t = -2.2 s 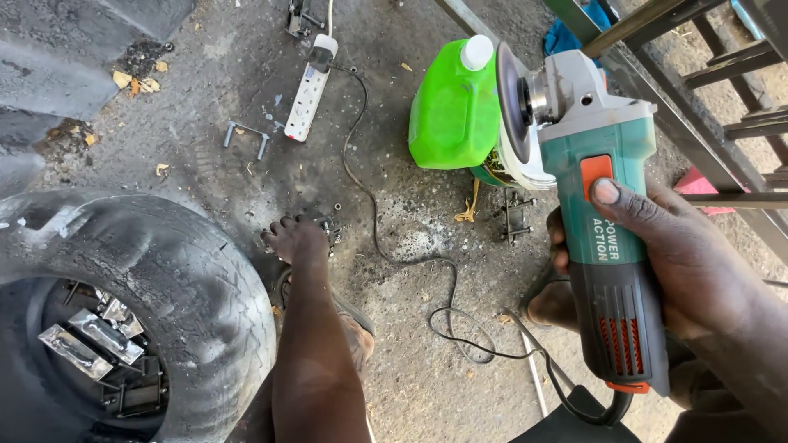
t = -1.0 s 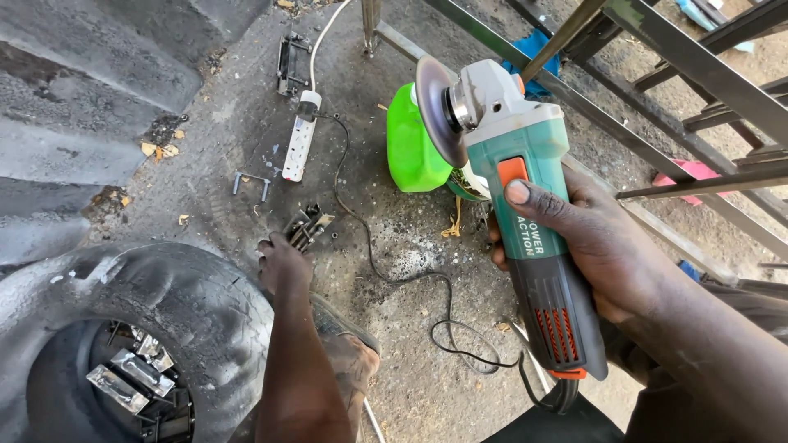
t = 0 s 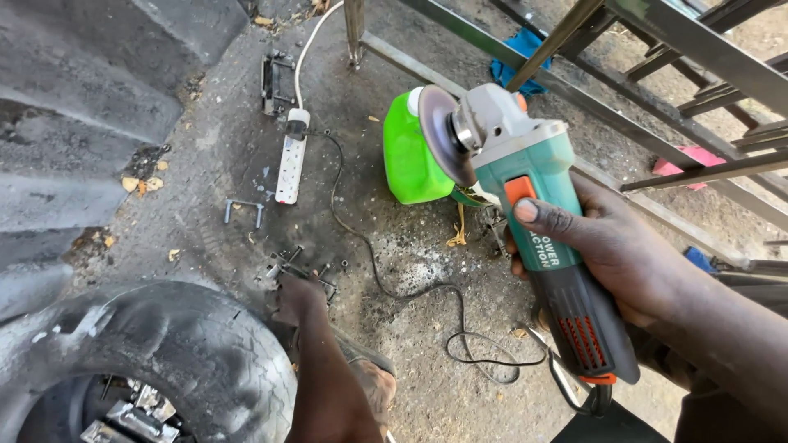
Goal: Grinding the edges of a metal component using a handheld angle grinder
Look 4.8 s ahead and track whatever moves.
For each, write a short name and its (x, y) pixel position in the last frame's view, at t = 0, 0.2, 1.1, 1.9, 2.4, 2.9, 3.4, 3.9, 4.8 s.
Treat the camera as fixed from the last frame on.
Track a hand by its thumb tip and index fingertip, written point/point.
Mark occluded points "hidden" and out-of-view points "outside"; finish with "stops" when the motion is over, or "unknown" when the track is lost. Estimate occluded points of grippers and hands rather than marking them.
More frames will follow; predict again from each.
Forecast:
teal angle grinder: (537, 224) (529, 225) (561, 240) (565, 227) (612, 191) (639, 169) (506, 284) (499, 290) (511, 294)
rectangular metal bracket with bolts: (283, 276) (293, 270) (270, 221) (348, 209) (250, 198) (249, 193) (272, 207) (313, 210) (312, 213)
left hand: (310, 269)/(287, 278) (313, 271)/(293, 276) (255, 238)/(249, 226) (290, 182)/(314, 179) (170, 205)/(235, 169) (171, 192)/(222, 162) (190, 199)/(229, 173) (259, 181)/(288, 171) (263, 173)/(292, 176)
right hand: (522, 209)/(510, 193) (512, 214)/(504, 199) (538, 219)/(518, 204) (547, 192)/(527, 201) (596, 165)/(567, 156) (629, 133)/(592, 135) (479, 296)/(471, 257) (468, 334)/(458, 260) (477, 333)/(462, 260)

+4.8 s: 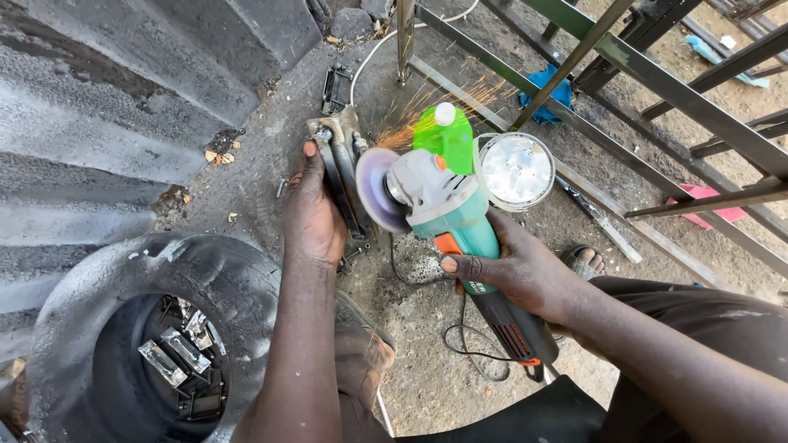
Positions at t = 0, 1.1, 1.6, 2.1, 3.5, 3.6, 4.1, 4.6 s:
rectangular metal bracket with bolts: (341, 172) (349, 180) (346, 179) (341, 178) (364, 212) (364, 212) (364, 212) (354, 207)
left hand: (313, 136)/(332, 142) (325, 146)/(341, 153) (320, 146)/(339, 150) (315, 143)/(335, 148) (337, 183)/(327, 195) (339, 175)/(326, 190) (336, 176)/(331, 188) (332, 169)/(333, 182)
right hand: (438, 262)/(442, 219) (433, 262)/(438, 213) (437, 263)/(438, 215) (442, 254)/(440, 220) (446, 264)/(456, 216) stops

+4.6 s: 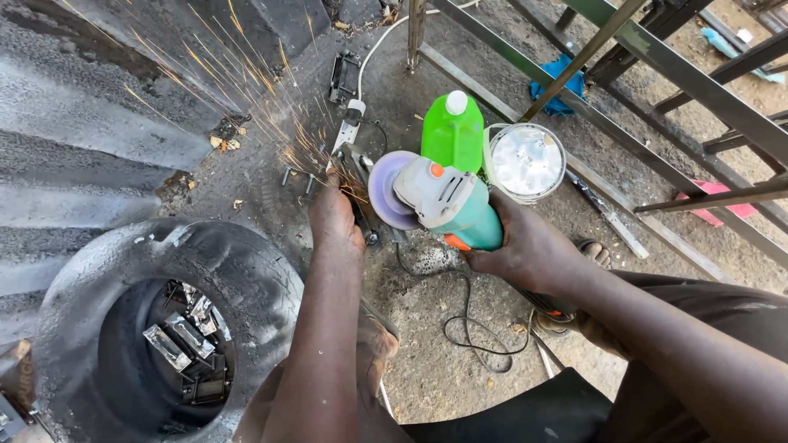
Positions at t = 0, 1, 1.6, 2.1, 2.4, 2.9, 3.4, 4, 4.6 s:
rectangular metal bracket with bolts: (364, 197) (338, 188) (348, 187) (339, 185) (344, 190) (325, 182) (370, 183) (374, 197) (343, 168)
left hand: (344, 157)/(344, 171) (299, 163)/(310, 161) (308, 159)/(313, 160) (305, 164)/(319, 165) (298, 155)/(312, 154) (273, 150)/(302, 154) (350, 143)/(363, 146) (356, 160)/(360, 161) (313, 144)/(323, 167)
right hand: (460, 262)/(469, 213) (472, 261)/(489, 218) (470, 248)/(483, 206) (472, 249)/(490, 206) (466, 257)/(484, 213) (464, 259)/(480, 212) (459, 248)/(462, 197) (464, 251)/(466, 197) (475, 255)/(493, 207)

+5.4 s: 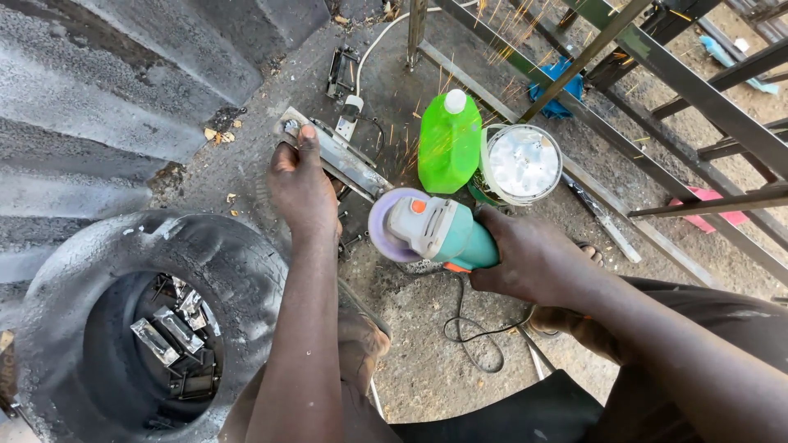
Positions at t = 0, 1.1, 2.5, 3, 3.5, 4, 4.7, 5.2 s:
teal angle grinder: (465, 241) (474, 227) (481, 219) (479, 219) (482, 218) (467, 241) (508, 180) (515, 167)
rectangular metal bracket with bolts: (335, 158) (329, 158) (364, 173) (362, 170) (357, 167) (337, 156) (369, 166) (399, 186)
left hand: (305, 135)/(316, 161) (300, 128)/(314, 153) (345, 140)/(357, 162) (338, 139)/(350, 163) (337, 139)/(350, 155) (311, 132)/(322, 158) (356, 137)/(353, 138) (405, 164)/(405, 153)
right hand: (469, 280)/(474, 229) (468, 264)/(486, 216) (478, 253)/(496, 206) (477, 255)/(495, 206) (479, 251)/(497, 200) (468, 276)/(479, 226) (495, 218)/(523, 168) (497, 206)/(530, 157)

